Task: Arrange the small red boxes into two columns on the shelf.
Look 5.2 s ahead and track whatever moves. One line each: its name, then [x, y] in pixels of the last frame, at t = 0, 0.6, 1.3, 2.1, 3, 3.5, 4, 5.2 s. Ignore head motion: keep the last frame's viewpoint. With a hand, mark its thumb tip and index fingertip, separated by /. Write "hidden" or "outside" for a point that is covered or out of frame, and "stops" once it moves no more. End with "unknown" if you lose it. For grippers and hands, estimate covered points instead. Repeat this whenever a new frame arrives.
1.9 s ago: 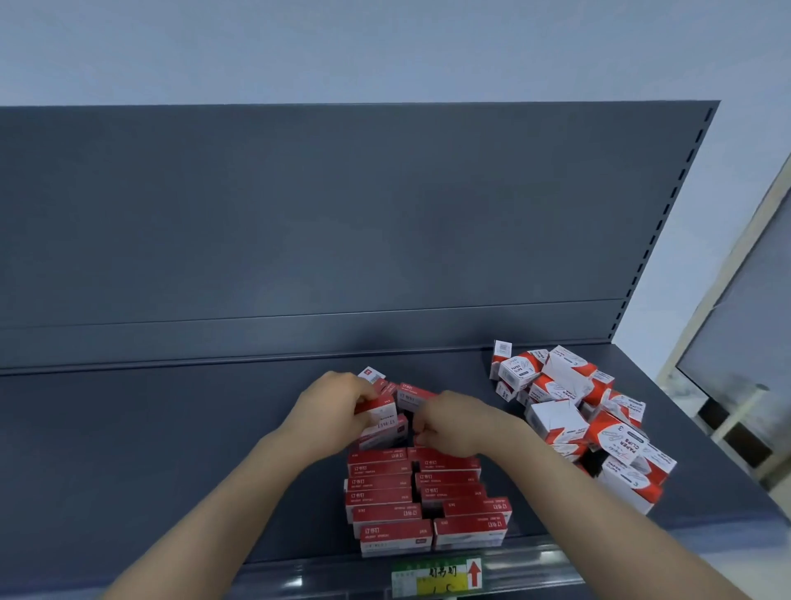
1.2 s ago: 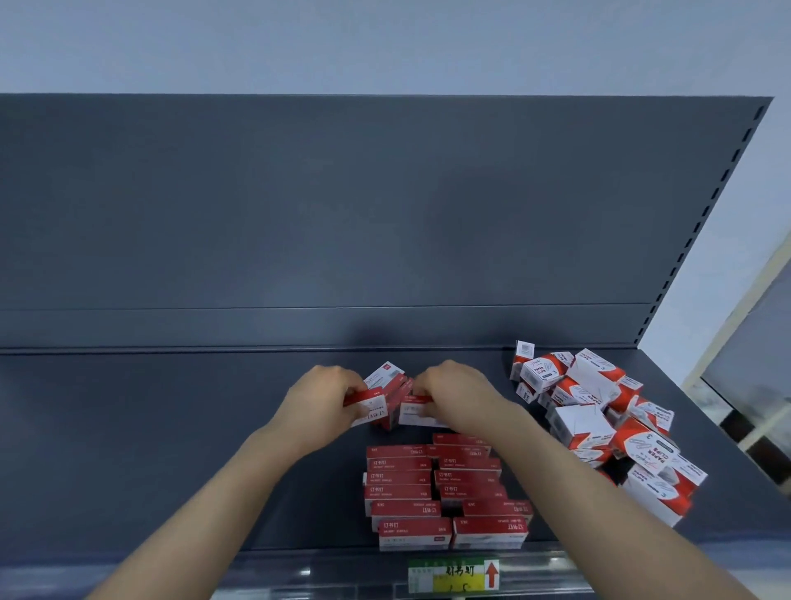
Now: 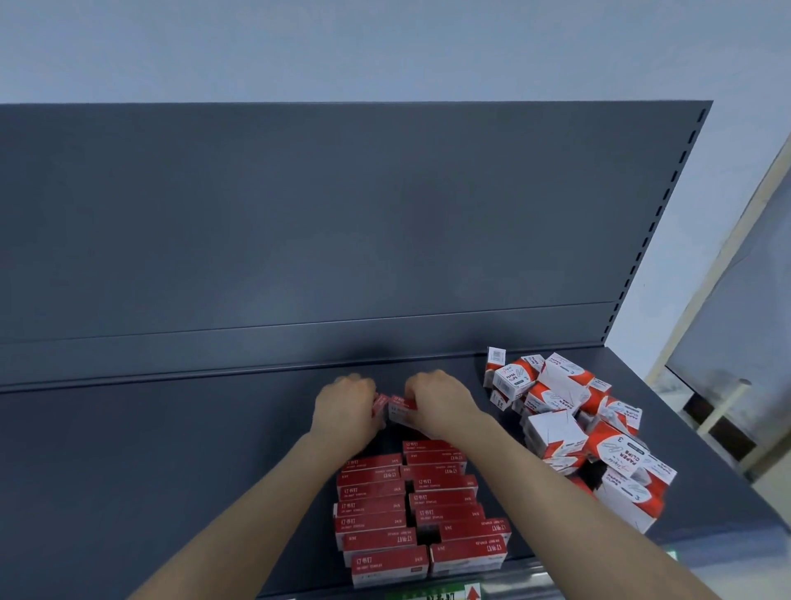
small red staple box: [402, 411] [426, 425] [438, 381] [443, 394] [428, 434] stops
small red staple box: [381, 407] [386, 428] [372, 450] stops
small red staple box: hidden [410, 410] [427, 420] [402, 405] [370, 439] stops
small red staple box: [353, 406] [353, 406] [353, 406] [353, 406] [353, 406] [343, 384] [362, 381] [372, 429]
small red staple box: [362, 412] [362, 412] [362, 412] [362, 412] [362, 412] [371, 400] [417, 398] [428, 424]
left hand: [386, 410]/[370, 395] [379, 424]/[368, 418] [408, 410]/[420, 397] [399, 400]/[395, 401] [338, 362]/[335, 363] [363, 391]/[335, 394] [362, 406]/[348, 379] [322, 411]/[325, 415]
right hand: [398, 408]/[414, 396] [430, 419]/[424, 410] [451, 377]/[449, 369] [456, 389]/[452, 375] [388, 394]/[375, 385] [380, 395]/[370, 391] [417, 394]/[415, 385] [455, 419]/[456, 398]

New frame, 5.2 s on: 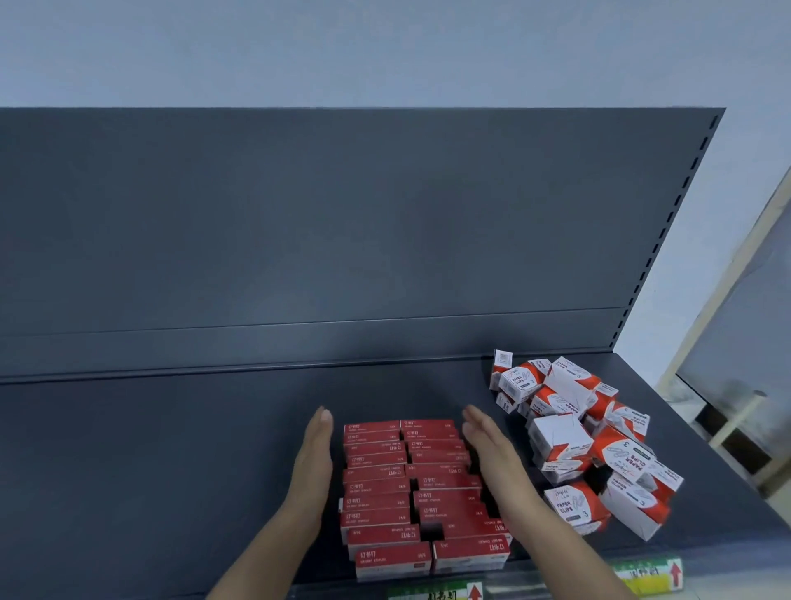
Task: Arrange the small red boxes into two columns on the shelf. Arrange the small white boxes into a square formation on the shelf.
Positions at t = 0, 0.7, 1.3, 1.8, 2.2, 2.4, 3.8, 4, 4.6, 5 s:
white and red paper clip box: [576, 507] [576, 507] [576, 507] [576, 507] [576, 507] [576, 507] [621, 530] [634, 531] [750, 546] [750, 546]
white and red paper clip box: [634, 505] [634, 505] [634, 505] [634, 505] [634, 505] [634, 505] [673, 520] [684, 527] [722, 530] [722, 530]
white and red paper clip box: [662, 479] [662, 479] [662, 479] [662, 479] [662, 479] [662, 479] [662, 479] [662, 479] [666, 465] [620, 470]
left hand: [330, 408]/[332, 413] [360, 411]/[399, 445] [356, 434]/[396, 453] [362, 430]/[374, 434] [532, 451]/[527, 429] [611, 483]/[587, 463] [607, 534]/[585, 482] [611, 536]/[591, 483] [599, 457]/[565, 394] [589, 447]/[566, 403]
right hand: [461, 420]/[462, 400] [462, 427]/[445, 420] [462, 430]/[452, 424] [453, 431]/[462, 411] [571, 432]/[575, 414] [628, 457]/[652, 455] [635, 531]/[647, 520] [643, 538]/[653, 525] [653, 483]/[658, 472] [602, 467]/[589, 428]

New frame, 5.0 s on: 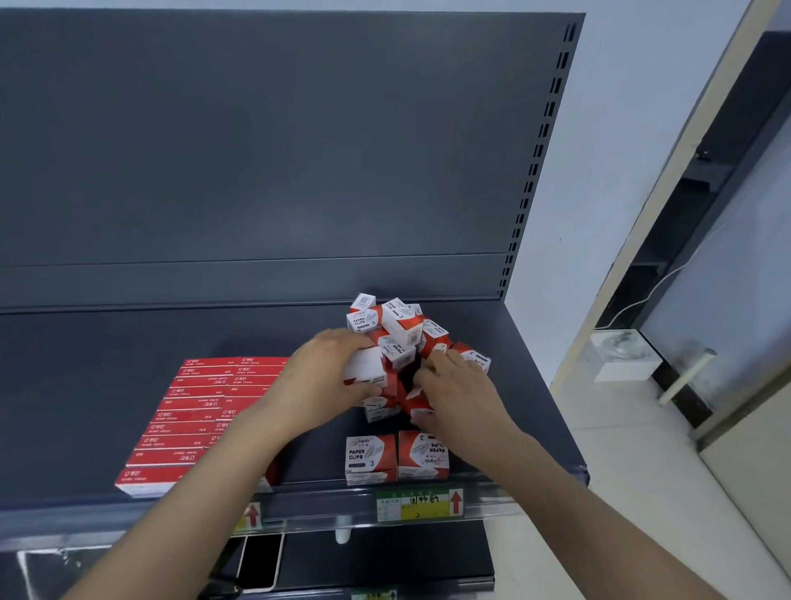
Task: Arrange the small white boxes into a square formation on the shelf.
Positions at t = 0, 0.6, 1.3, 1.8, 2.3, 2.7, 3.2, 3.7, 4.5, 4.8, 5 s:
white and red paper clip box: [365, 366] [370, 406] [368, 446] stops
white and red paper clip box: [421, 406] [471, 445] [474, 451] [476, 460] stops
white and red paper clip box: [376, 397] [376, 397] [376, 397] [375, 384] [362, 362] [429, 411] [427, 444] stops
white and red paper clip box: [443, 375] [443, 375] [443, 375] [475, 402] [487, 379] [485, 402] [482, 439] stops
white and red paper clip box: hidden hidden [386, 399] [386, 399] [386, 399] [386, 399] [386, 399] [371, 398] [355, 397] [354, 398] [358, 406]
white and red paper clip box: [428, 394] [428, 394] [428, 394] [428, 394] [428, 394] [428, 394] [428, 394] [428, 394] [424, 402] [413, 407] [411, 411]
left hand: [385, 383]/[380, 342] [382, 421]/[379, 381] [376, 477]/[377, 415] [394, 399]/[370, 354] [380, 384]/[361, 355] [455, 432]/[450, 394] [439, 477]/[443, 410] [445, 435]/[435, 379] [358, 417]/[356, 383] [369, 411]/[362, 381] [366, 417]/[370, 389]
right hand: [404, 403]/[409, 367] [470, 436]/[481, 417] [479, 421]/[505, 420] [459, 401]/[468, 389] [480, 368]/[487, 363] [491, 374]/[501, 388] [465, 477]/[476, 393] [458, 463]/[463, 420] [411, 405]/[393, 375] [410, 398]/[416, 379] [412, 412]/[429, 399]

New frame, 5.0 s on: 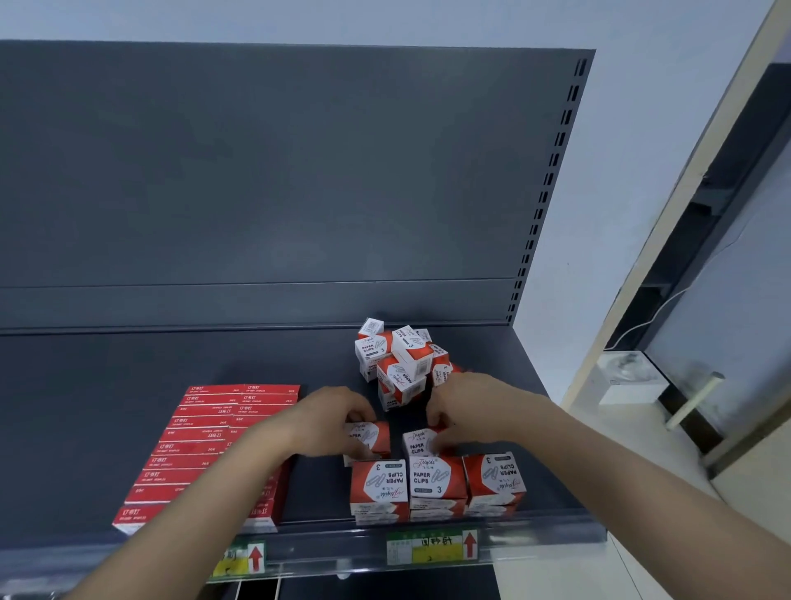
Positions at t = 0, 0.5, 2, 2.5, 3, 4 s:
white and red paper clip box: [412, 350] [411, 350] [374, 414] [376, 415] [373, 435] [374, 446]
white and red paper clip box: [483, 392] [483, 392] [512, 430] [504, 434] [474, 445] [469, 445]
white and red paper clip box: [400, 379] [400, 379] [400, 379] [400, 379] [400, 379] [412, 364]
white and red paper clip box: [455, 399] [455, 399] [455, 399] [455, 399] [455, 399] [470, 379]
left hand: [375, 450]/[379, 419] [409, 336]/[391, 310] [380, 418]/[357, 425] [380, 427]/[375, 416] [367, 447]/[362, 442] [421, 389]/[413, 353]
right hand: [423, 445]/[439, 430] [444, 338]/[462, 359] [523, 454]/[502, 412] [494, 443]/[506, 419] [480, 437]/[486, 432] [457, 360]/[471, 363]

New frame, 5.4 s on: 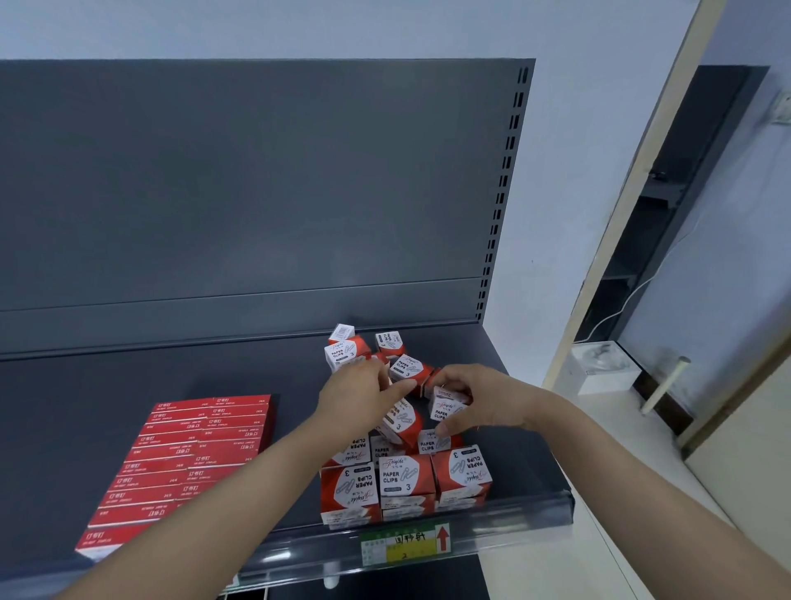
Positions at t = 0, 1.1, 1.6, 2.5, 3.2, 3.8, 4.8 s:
white and red paper clip box: [398, 421] [396, 439] stops
white and red paper clip box: [450, 406] [447, 433] stops
white and red paper clip box: [370, 397] [370, 397] [372, 390] [339, 413] [324, 411] [328, 417] [337, 426]
white and red paper clip box: [449, 389] [449, 389] [438, 394] [397, 399] [391, 406] [383, 414] [389, 417]
left hand: [412, 375]/[386, 389] [380, 366]/[367, 356] [373, 386]/[355, 373] [326, 402]/[364, 387] [333, 426]/[318, 403] [334, 426]/[335, 406] [363, 354]/[347, 339]
right hand: [431, 431]/[426, 395] [438, 370]/[448, 355] [431, 402]/[440, 385] [392, 412]/[388, 382] [406, 413]/[365, 392] [385, 408]/[378, 399] [403, 379]/[417, 365]

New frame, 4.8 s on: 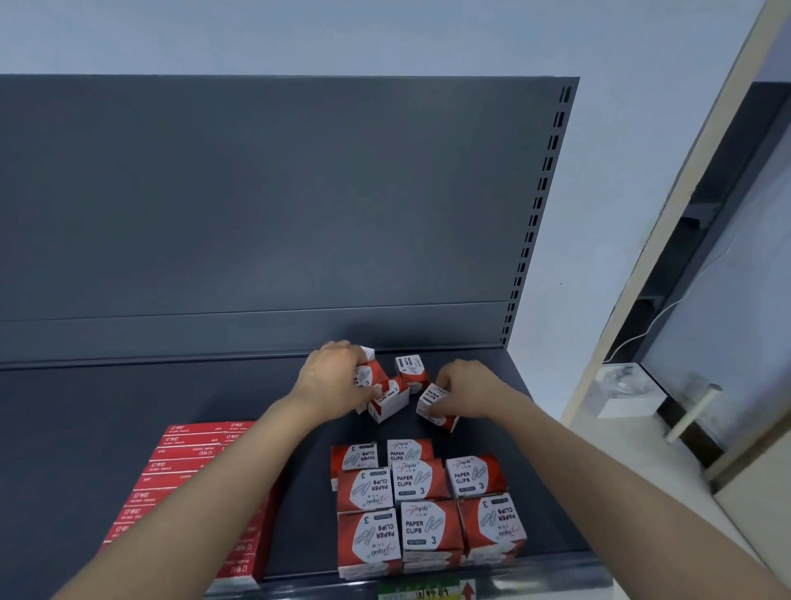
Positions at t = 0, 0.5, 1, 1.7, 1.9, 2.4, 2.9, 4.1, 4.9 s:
white and red paper clip box: [368, 376] [354, 447] stops
white and red paper clip box: [436, 405] [453, 444] [459, 448] [459, 448] [459, 448] [459, 448] hidden hidden hidden
white and red paper clip box: [357, 404] [357, 404] [367, 391] [344, 398] [345, 410] [379, 393] [410, 445] stops
white and red paper clip box: [388, 400] [388, 400] [388, 400] [395, 404] [396, 413] [445, 401] [462, 441] stops
white and red paper clip box: [366, 354] [366, 354] [366, 354] [366, 354] [366, 354] [366, 354] [366, 354] [350, 398] [327, 434]
white and red paper clip box: [412, 370] [412, 370] [412, 370] [412, 370] [412, 370] [412, 370] [412, 370] [403, 378] [353, 418]
left hand: [384, 382]/[367, 364] [370, 458]/[363, 429] [363, 391]/[347, 375] [324, 399]/[327, 385] [346, 427]/[332, 401] [392, 403]/[388, 376] [422, 444]/[418, 424] [344, 406]/[353, 381] [328, 424]/[343, 411]
right hand: [424, 409]/[439, 394] [450, 450]/[443, 436] [408, 393]/[407, 375] [396, 412]/[393, 386] [397, 430]/[398, 403] [435, 412]/[426, 377] [445, 434]/[445, 422] [398, 382]/[402, 375] [345, 411]/[345, 404]

